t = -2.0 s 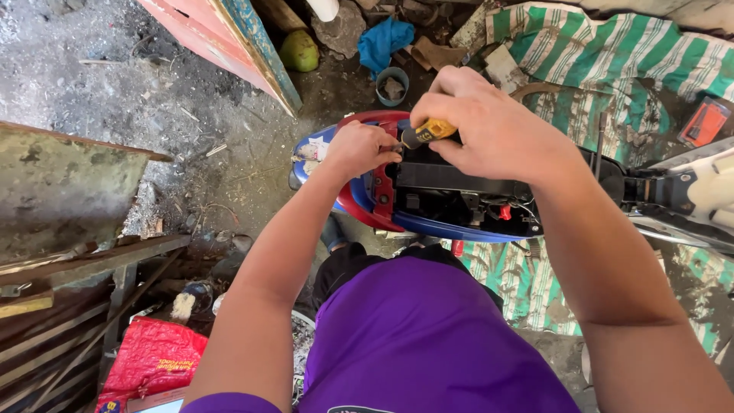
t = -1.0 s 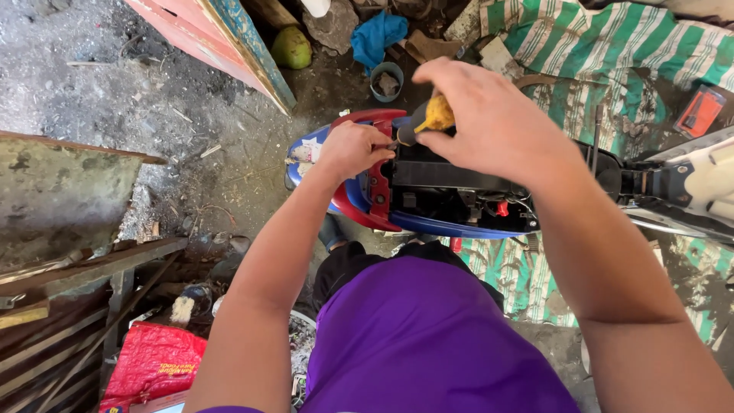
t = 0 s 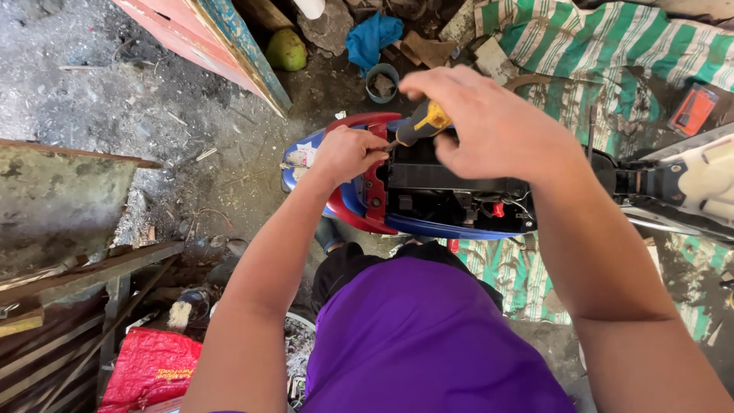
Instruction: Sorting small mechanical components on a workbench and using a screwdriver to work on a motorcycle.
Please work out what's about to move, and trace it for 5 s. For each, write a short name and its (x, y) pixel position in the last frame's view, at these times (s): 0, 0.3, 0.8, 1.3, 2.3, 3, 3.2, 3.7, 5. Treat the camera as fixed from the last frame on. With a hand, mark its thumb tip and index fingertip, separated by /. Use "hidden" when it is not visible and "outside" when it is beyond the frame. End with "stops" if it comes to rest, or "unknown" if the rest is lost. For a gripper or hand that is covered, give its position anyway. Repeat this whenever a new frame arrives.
yellow and gray screwdriver: (408, 133) (404, 138) (397, 132) (398, 144) (395, 131) (404, 125) (397, 133) (397, 130) (372, 78)
right hand: (446, 141)/(405, 92) (425, 147)/(413, 124) (408, 142)/(400, 119) (407, 160)/(399, 127) (433, 131)/(387, 95) (387, 133)/(416, 96) (419, 142)/(397, 97) (392, 141)/(395, 80) (431, 134)/(417, 101)

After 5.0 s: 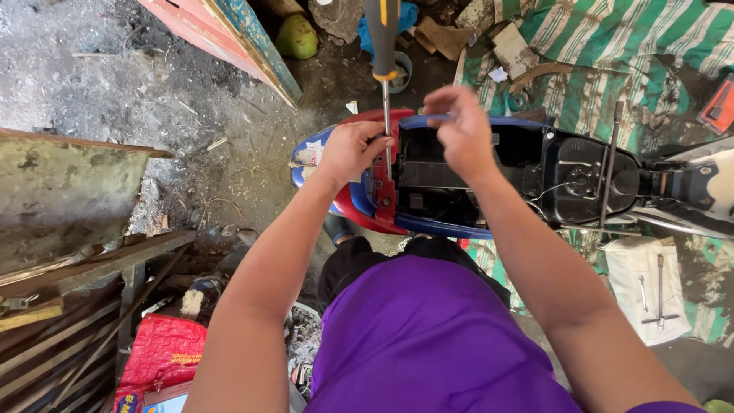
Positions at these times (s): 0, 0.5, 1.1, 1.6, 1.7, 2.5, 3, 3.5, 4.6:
yellow and gray screwdriver: (384, 71) (381, 73) (393, 76) (518, 133) (525, 127) (533, 217) (529, 266) (569, 231) (389, 327)
left hand: (393, 139)/(389, 137) (387, 138)/(383, 136) (416, 145)/(416, 145) (488, 196)/(481, 186) (486, 188)/(480, 181) (408, 197)/(445, 196) (423, 255)/(431, 262) (462, 258)/(459, 254) (417, 350)/(422, 375)
right hand: (445, 131)/(430, 97) (450, 172)/(442, 161) (453, 197)/(445, 188) (509, 155)/(498, 142) (519, 142)/(503, 128) (521, 212)/(529, 192) (509, 260)/(519, 246) (570, 208)/(568, 194) (418, 182)/(417, 194)

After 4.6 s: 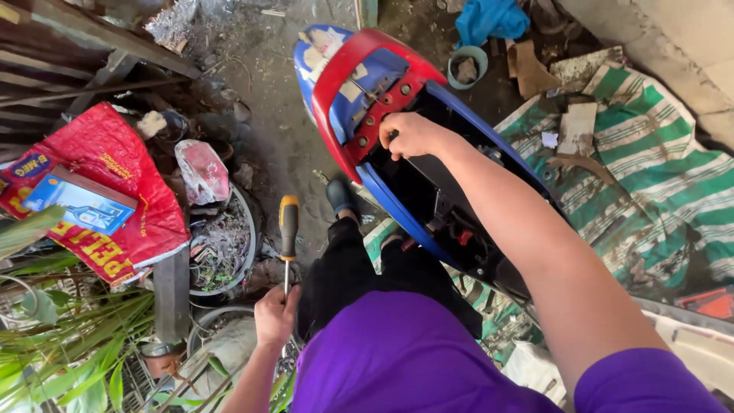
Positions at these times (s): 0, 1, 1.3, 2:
yellow and gray screwdriver: (288, 252) (281, 246) (285, 241) (285, 237)
left hand: (296, 288)/(283, 309) (292, 277)/(280, 298) (294, 273)/(282, 295) (293, 270)/(277, 290)
right hand: (399, 141)/(390, 151) (409, 148)/(408, 161) (414, 151)/(406, 130) (420, 157)/(402, 136)

